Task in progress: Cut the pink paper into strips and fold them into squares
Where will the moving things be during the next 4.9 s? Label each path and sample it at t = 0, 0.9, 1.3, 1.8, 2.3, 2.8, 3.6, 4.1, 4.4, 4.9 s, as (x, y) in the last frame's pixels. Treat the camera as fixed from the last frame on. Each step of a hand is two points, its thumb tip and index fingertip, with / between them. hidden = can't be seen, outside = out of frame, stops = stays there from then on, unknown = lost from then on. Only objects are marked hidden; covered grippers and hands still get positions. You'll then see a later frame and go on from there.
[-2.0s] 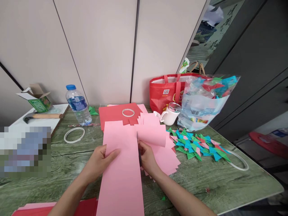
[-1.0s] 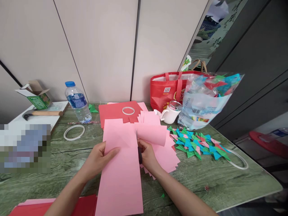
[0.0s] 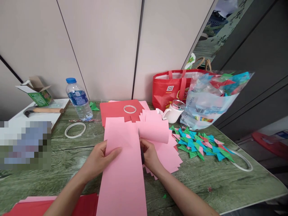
creased pink paper sheet: (124, 165) (125, 165) (126, 166) (126, 166) (125, 166) (125, 168) (125, 167) (125, 167) (125, 168) (115, 147)
left hand: (121, 149)/(120, 152) (122, 149)/(120, 153) (122, 149)/(120, 154) (122, 150)/(120, 154) (122, 150)/(120, 155) (123, 152)/(122, 155) (123, 152)/(122, 156) (124, 153)/(122, 156) (124, 154)/(122, 157) (111, 139)/(109, 144)
right hand: (132, 153)/(133, 147) (131, 151)/(132, 146) (131, 151)/(132, 146) (132, 151)/(132, 146) (133, 150)/(133, 146) (133, 149)/(134, 144) (133, 148)/(134, 146) (134, 148)/(134, 146) (135, 147)/(136, 145) (133, 149)/(135, 145)

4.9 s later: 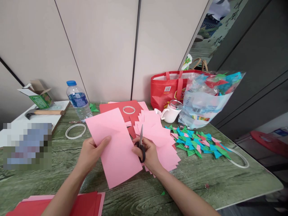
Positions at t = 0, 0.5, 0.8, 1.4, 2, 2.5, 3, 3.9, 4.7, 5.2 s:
black-handled scissors: (141, 145) (144, 154) (162, 132) (152, 133) (127, 152) (127, 152) (128, 152) (149, 136) (154, 133) (151, 135)
creased pink paper sheet: (115, 146) (116, 134) (143, 117) (154, 142) stops
creased pink paper sheet: (114, 121) (114, 121) (114, 121) (114, 121) (114, 121) (116, 136) (115, 140) (122, 135) (123, 118) (111, 109)
left hand: (110, 138)/(109, 143) (90, 131)/(100, 129) (112, 140)/(100, 129) (105, 137)/(96, 128) (105, 139)/(105, 131) (112, 137)/(107, 131) (113, 136)/(117, 140) (114, 140)/(117, 136) (111, 136)/(113, 135) (104, 132)/(105, 129)
right hand: (132, 148)/(134, 144) (136, 152)/(137, 147) (154, 130)/(156, 127) (147, 134)/(146, 128) (124, 160)/(122, 146) (123, 162)/(122, 146) (124, 161)/(123, 147) (141, 135)/(145, 134) (147, 132)/(150, 128) (143, 133)/(145, 130)

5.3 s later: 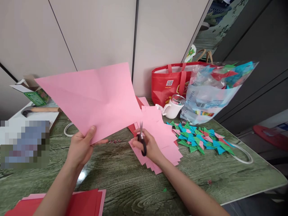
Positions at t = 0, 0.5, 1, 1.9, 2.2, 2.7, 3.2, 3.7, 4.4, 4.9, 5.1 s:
black-handled scissors: (141, 139) (133, 152) stops
creased pink paper sheet: (97, 101) (111, 103) (113, 104) (113, 105) (114, 105) (114, 105) (114, 106) (118, 108) (117, 109) (118, 109) (121, 111)
left hand: (98, 127)/(99, 124) (107, 131)/(108, 128) (107, 132)/(111, 130) (107, 132)/(110, 130) (108, 133)/(110, 131) (107, 133)/(110, 132) (108, 133)/(110, 134) (110, 134)/(113, 134) stops
right hand: (134, 142)/(136, 134) (125, 161)/(125, 151) (126, 159)/(125, 149) (125, 160)/(125, 149) (125, 160)/(125, 150) (124, 159)/(125, 151) (124, 158)/(126, 153) (123, 158)/(125, 148) (125, 157)/(126, 151) (124, 154)/(127, 152) (124, 156)/(129, 148)

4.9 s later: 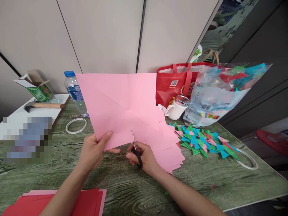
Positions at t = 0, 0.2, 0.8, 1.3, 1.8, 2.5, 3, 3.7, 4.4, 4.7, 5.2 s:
creased pink paper sheet: (121, 108) (124, 110) (115, 107) (119, 110) (125, 113) (126, 113) (125, 112) (127, 114) (130, 116) stops
left hand: (113, 133)/(115, 133) (113, 134)/(115, 134) (107, 129)/(109, 128) (111, 132)/(112, 132) (117, 135)/(118, 135) (118, 136)/(119, 135) (116, 137)/(118, 139) (118, 138)/(119, 139) (121, 139)/(122, 142) stops
right hand: (126, 154)/(129, 152) (126, 156)/(131, 148) (136, 155)/(130, 138) (135, 158)/(130, 135) (131, 154)/(131, 149) (129, 155)/(130, 148) (128, 155)/(130, 149) (128, 153)/(130, 147) (128, 153)/(132, 145) (129, 153)/(134, 146) (131, 152)/(134, 147)

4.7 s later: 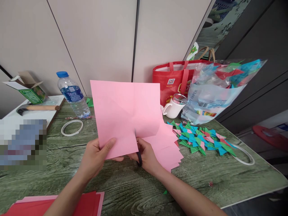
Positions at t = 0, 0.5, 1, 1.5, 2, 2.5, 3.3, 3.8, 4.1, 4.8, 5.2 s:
black-handled scissors: (138, 152) (138, 151) (138, 153) (137, 150) (137, 149) (138, 149) (140, 147) (140, 151) (140, 151) (140, 149) (138, 161)
creased pink paper sheet: (126, 116) (127, 116) (123, 122) (126, 125) (126, 125) (126, 125) (130, 128) (128, 129) (128, 129) (126, 130) (108, 138)
left hand: (117, 141)/(118, 144) (118, 141)/(118, 145) (111, 140)/(112, 135) (113, 141)/(114, 143) (113, 141)/(113, 143) (112, 141)/(113, 142) (116, 142)/(117, 141) (117, 142)/(118, 136) (118, 140)/(118, 136) (117, 142)/(118, 135) (101, 131)/(101, 131)
right hand: (126, 155)/(131, 147) (128, 154)/(131, 148) (130, 157)/(131, 151) (126, 155)/(130, 148) (127, 155)/(129, 147) (127, 156)/(128, 147) (130, 152)/(132, 145) (129, 152)/(132, 146) (130, 152)/(132, 146) (130, 150)/(133, 149) (134, 172)/(130, 171)

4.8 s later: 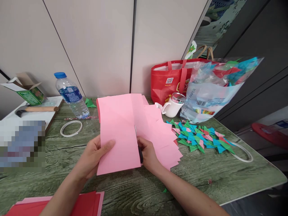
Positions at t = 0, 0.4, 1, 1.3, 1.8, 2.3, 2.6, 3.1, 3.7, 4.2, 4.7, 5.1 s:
black-handled scissors: (139, 149) (138, 160) (147, 134) (158, 127) (142, 150) (135, 153) (136, 152) (136, 152) (135, 151) (136, 149) stops
creased pink paper sheet: (125, 130) (108, 138) (117, 155) (122, 141) (120, 137) (121, 138) (123, 139) stops
left hand: (116, 142)/(117, 135) (100, 132)/(100, 131) (110, 141)/(112, 145) (108, 135)/(108, 138) (104, 133)/(103, 136) (107, 135)/(106, 139) (110, 137)/(109, 142) (109, 138)/(108, 144) (109, 139)/(108, 146) stops
right hand: (129, 150)/(132, 149) (133, 172)/(129, 170) (139, 137)/(139, 131) (147, 130)/(152, 124) (137, 158)/(129, 147) (126, 163)/(117, 150) (126, 162)/(121, 149) (123, 162)/(120, 150) (123, 160)/(125, 153) (123, 158)/(128, 151) (124, 157)/(127, 151) (124, 159)/(126, 152)

